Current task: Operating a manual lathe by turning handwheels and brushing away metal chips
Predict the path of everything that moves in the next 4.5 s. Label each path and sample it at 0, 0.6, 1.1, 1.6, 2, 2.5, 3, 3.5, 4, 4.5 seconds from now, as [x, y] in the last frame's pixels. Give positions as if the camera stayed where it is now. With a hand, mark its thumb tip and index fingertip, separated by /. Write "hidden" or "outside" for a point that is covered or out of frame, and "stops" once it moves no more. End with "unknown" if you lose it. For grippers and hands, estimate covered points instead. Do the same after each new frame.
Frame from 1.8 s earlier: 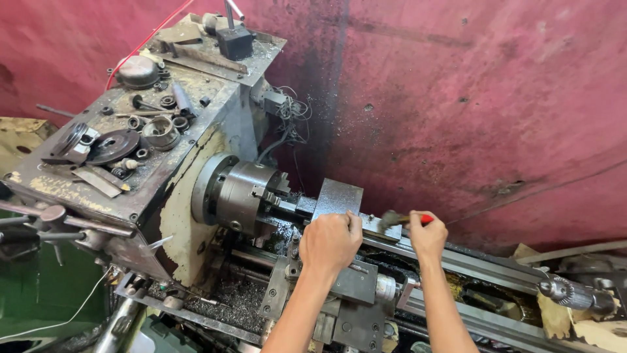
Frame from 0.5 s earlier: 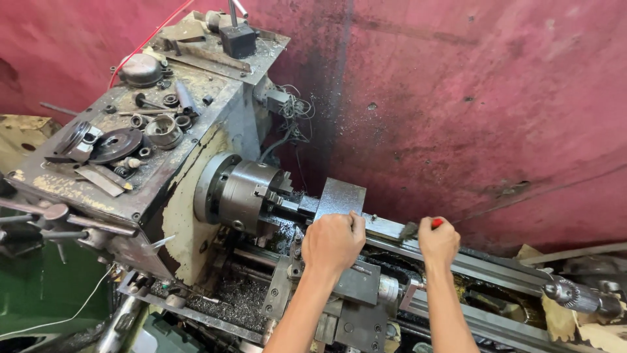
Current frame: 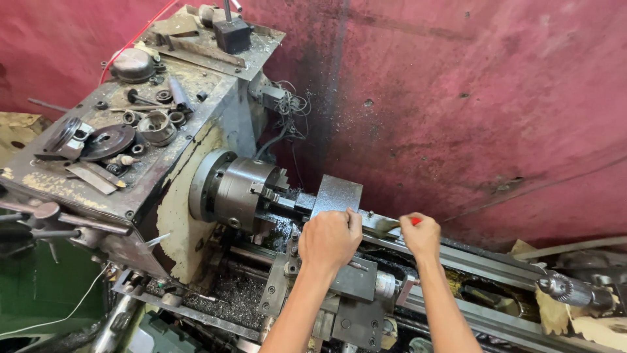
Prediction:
small brush with red handle: [398, 224] [406, 223] [390, 220] [383, 218] [412, 220] [421, 220] [416, 225] [388, 223] [376, 220] [384, 217]
right hand: [403, 219]/[401, 219] [412, 218]/[411, 220] [396, 218]/[395, 217] [386, 215]/[384, 213] [418, 214]/[416, 216] [425, 214]/[427, 219] [420, 221]/[423, 225] [394, 220]/[393, 220] [377, 220]/[376, 214] [389, 219]/[385, 215]

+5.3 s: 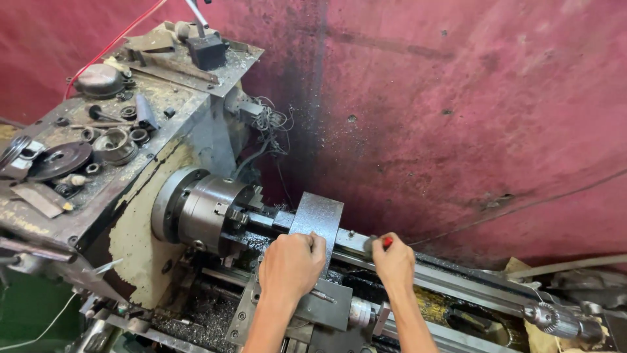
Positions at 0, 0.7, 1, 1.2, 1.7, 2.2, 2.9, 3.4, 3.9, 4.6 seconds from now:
small brush with red handle: [378, 243] [392, 246] [380, 243] [396, 243] [395, 240] [384, 237] [402, 245] [398, 243] [395, 240] [405, 250]
right hand: [379, 243]/[377, 245] [391, 244]/[389, 249] [385, 244]/[382, 243] [399, 241]/[395, 241] [396, 241]/[394, 238] [387, 239]/[385, 237] [404, 244]/[402, 246] [401, 243]/[398, 243] [398, 242]/[396, 242] [404, 246]/[405, 242]

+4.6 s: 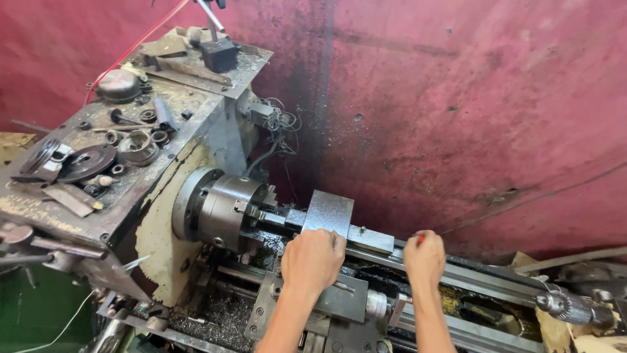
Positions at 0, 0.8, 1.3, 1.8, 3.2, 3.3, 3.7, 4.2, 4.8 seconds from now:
small brush with red handle: [415, 241] [416, 240] [410, 237] [407, 238] [390, 238] [397, 239] [398, 238] [411, 239] [401, 238]
right hand: [415, 237]/[415, 234] [414, 236]/[413, 240] [414, 235]/[412, 241] [411, 235]/[410, 241] [397, 235]/[394, 236] [402, 238]/[399, 239] [402, 234]/[399, 238] [411, 236]/[408, 243] [403, 234]/[401, 236]

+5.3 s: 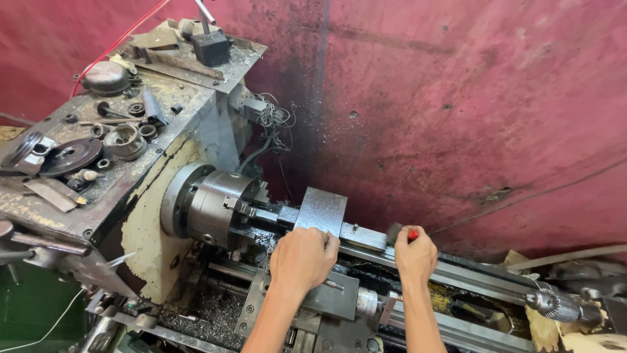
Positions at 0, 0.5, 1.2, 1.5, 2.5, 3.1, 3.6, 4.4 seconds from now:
small brush with red handle: [403, 233] [359, 217] [362, 219] [359, 222] [362, 217] [358, 226] [360, 217] [360, 219]
right hand: [404, 231]/[402, 232] [362, 211]/[361, 215] [368, 215]/[366, 224] [364, 219]/[362, 228] [366, 214]/[362, 219] [363, 221]/[362, 230] [363, 216]/[360, 218] [363, 216]/[360, 218]

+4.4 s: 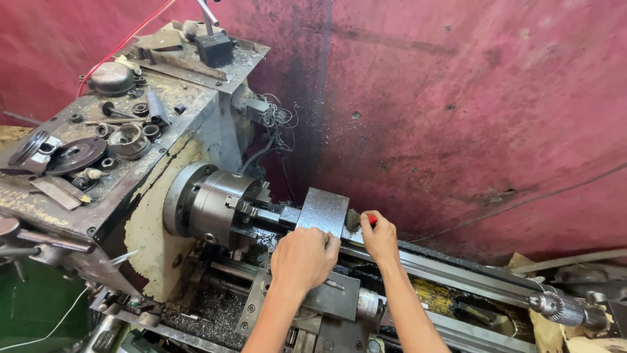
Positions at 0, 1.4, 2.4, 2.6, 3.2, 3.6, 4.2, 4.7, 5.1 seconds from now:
right hand: [364, 216]/[362, 219] [365, 218]/[361, 222] [365, 217]/[360, 223] [367, 222]/[363, 233] [364, 217]/[360, 219] [364, 218]/[361, 221] [363, 222]/[365, 233] [362, 221]/[363, 230] [362, 221]/[361, 228]

